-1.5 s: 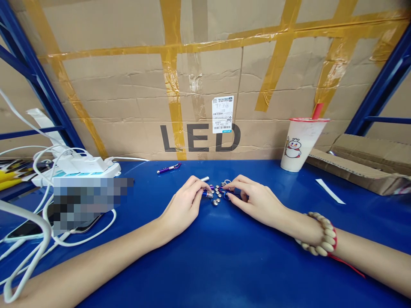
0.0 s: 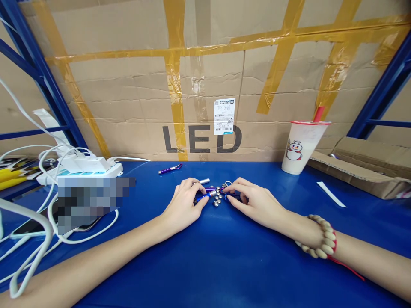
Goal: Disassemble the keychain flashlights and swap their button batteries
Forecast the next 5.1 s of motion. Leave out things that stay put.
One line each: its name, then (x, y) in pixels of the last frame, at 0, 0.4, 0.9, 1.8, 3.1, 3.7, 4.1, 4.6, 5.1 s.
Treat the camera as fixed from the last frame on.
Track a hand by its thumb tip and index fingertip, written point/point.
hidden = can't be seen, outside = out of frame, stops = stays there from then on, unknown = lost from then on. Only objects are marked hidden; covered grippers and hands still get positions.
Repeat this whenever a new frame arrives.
purple keychain flashlight body: (169, 170) (169, 170) (169, 170) (173, 170) (174, 176) (178, 175) (181, 179) (217, 201) (214, 197)
flashlight end cap with pink carabiner: (179, 167) (179, 167) (179, 167) (177, 168) hidden (180, 169) (195, 181) (232, 209) (226, 197)
left hand: (207, 196)/(206, 195) (207, 199)/(204, 198) (207, 197)/(208, 185) (176, 176)/(174, 174) (176, 178)/(176, 176) (178, 181)/(180, 179) (185, 177)/(187, 176) (216, 205)/(226, 204) (217, 204)/(227, 200)
right hand: (230, 196)/(224, 193) (229, 197)/(223, 194) (227, 200)/(224, 195) (231, 197)/(224, 197) (235, 194)/(226, 193) (233, 195)/(225, 195) (233, 194)/(224, 194) (225, 210)/(216, 192) (223, 207)/(219, 202)

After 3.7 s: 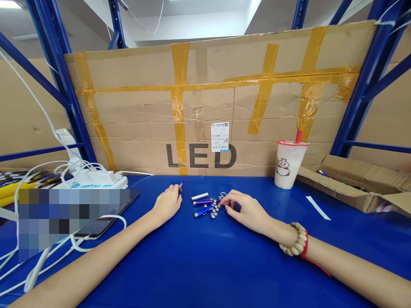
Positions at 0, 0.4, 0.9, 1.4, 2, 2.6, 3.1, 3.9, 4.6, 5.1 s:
purple keychain flashlight body: (180, 188) (183, 192) (212, 210) (209, 207) (205, 208) (210, 208) (209, 209) (206, 208) (209, 204) (209, 203)
flashlight end cap with pink carabiner: (182, 183) (195, 194) (224, 218) (220, 209) (218, 212) (215, 214) (215, 218) (216, 207) stops
left hand: (179, 194)/(181, 192) (185, 190)/(187, 189) (212, 215)/(220, 214) (213, 214)/(222, 211) (212, 213)/(221, 210) (212, 212)/(221, 211) (214, 214)/(221, 209) (213, 211)/(214, 216) (211, 207)/(209, 218) (210, 206)/(207, 222)
right hand: (228, 207)/(221, 207) (228, 206)/(220, 206) (220, 220)/(212, 204) (218, 217)/(215, 213) (221, 218)/(212, 201) (219, 222)/(214, 217) (217, 228)/(216, 222) (222, 210)/(221, 219) (220, 212)/(213, 202) (220, 217)/(210, 206)

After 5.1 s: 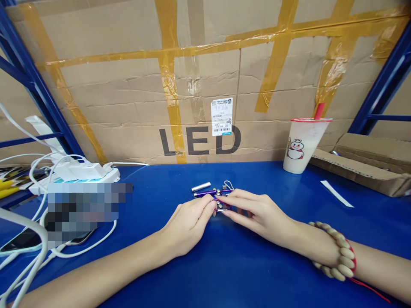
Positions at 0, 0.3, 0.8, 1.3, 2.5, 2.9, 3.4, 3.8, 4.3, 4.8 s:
purple keychain flashlight body: (213, 200) (212, 202) (212, 204) (211, 207) (207, 208) (211, 213) (213, 212) (214, 209) (215, 206) (209, 205)
flashlight end cap with pink carabiner: (221, 202) (222, 209) (223, 213) (225, 194) (227, 187) stops
left hand: (214, 201)/(211, 219) (217, 205)/(213, 222) (220, 209)/(220, 219) (219, 208)/(220, 211) (217, 204)/(218, 204) (220, 213)/(223, 207) (219, 213)/(223, 209) (219, 210)/(226, 203) (218, 209)/(225, 200) (218, 205)/(223, 196)
right hand: (226, 213)/(213, 200) (224, 218)/(216, 212) (225, 214)/(223, 220) (229, 197)/(225, 205) (234, 186)/(230, 187) (224, 199)/(226, 210) (223, 200)/(229, 211) (223, 199)/(230, 211) (223, 198)/(228, 208) (226, 193)/(226, 199)

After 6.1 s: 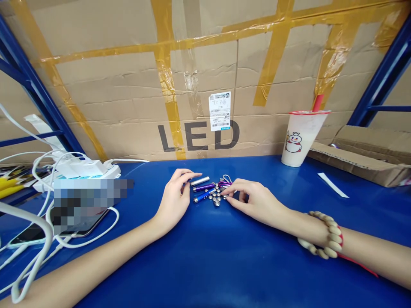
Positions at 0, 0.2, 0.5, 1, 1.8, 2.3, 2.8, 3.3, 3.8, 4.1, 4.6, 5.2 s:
purple keychain flashlight body: (186, 183) (184, 183) (190, 182) (195, 182) (189, 177) stops
blue flashlight body: (203, 197) (203, 197) (203, 197) (203, 197) (203, 197) (198, 197) (202, 194) (198, 182) (200, 181) (201, 183) (200, 183) (200, 189)
left hand: (189, 181)/(203, 177) (187, 181)/(197, 181) (188, 182)/(196, 180) (192, 181)/(195, 179) (188, 181)/(195, 182) (203, 193)/(210, 194) (203, 193)/(206, 191) (200, 184)/(201, 185) (198, 181)/(201, 179) (198, 183)/(203, 179) (200, 183)/(206, 176) (207, 188)/(209, 183)
right hand: (229, 198)/(222, 197) (229, 198)/(222, 198) (229, 199)/(221, 198) (228, 200)/(219, 197) (226, 200)/(217, 194) (226, 203)/(215, 194) (226, 207)/(212, 201) (226, 205)/(216, 202) (228, 197)/(216, 195) (226, 205)/(210, 195) (225, 205)/(212, 196) (224, 207)/(220, 205)

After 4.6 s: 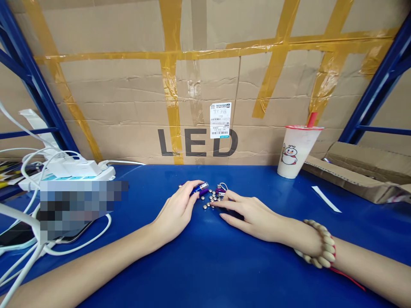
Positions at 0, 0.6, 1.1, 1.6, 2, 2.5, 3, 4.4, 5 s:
blue flashlight body: (198, 190) (198, 197) (199, 198) (206, 210) (209, 210) (209, 213) (207, 206) (203, 205) (205, 207)
left hand: (198, 191)/(204, 184) (204, 196)/(207, 191) (206, 198)/(208, 192) (213, 212)/(219, 207) (212, 214)/(219, 209) (214, 216)/(221, 211) (211, 208)/(217, 205) (209, 207)/(213, 205) (212, 211)/(215, 206)
right hand: (222, 214)/(209, 205) (221, 216)/(217, 214) (221, 217)/(220, 216) (225, 210)/(219, 205) (225, 212)/(222, 211) (224, 216)/(217, 212) (223, 212)/(217, 205) (219, 219)/(212, 216) (219, 229)/(211, 223)

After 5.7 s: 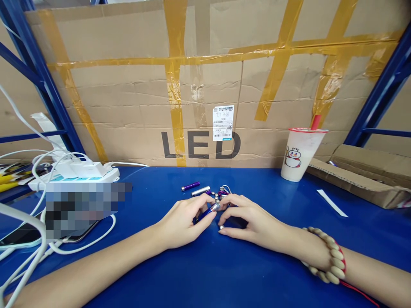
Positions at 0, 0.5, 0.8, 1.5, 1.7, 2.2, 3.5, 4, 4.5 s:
blue flashlight body: (207, 212) (206, 214) (209, 213) (202, 201) (200, 196) (203, 205) (213, 212) (208, 210) (207, 212)
silver button battery: (221, 228) (223, 205) (223, 209) hidden hidden hidden hidden hidden hidden
left hand: (214, 213)/(216, 208) (214, 213)/(217, 208) (216, 215)/(222, 211) (210, 201)/(213, 200) (206, 195)/(208, 196) (211, 204)/(212, 199) (216, 216)/(220, 209) (216, 212)/(219, 205) (216, 215)/(215, 207)
right hand: (222, 232)/(220, 227) (226, 209)/(221, 207) (230, 210)/(224, 208) (224, 212)/(218, 199) (223, 215)/(215, 202) (221, 222)/(214, 218) (229, 213)/(228, 210) (228, 203)/(223, 202) (225, 208)/(222, 207)

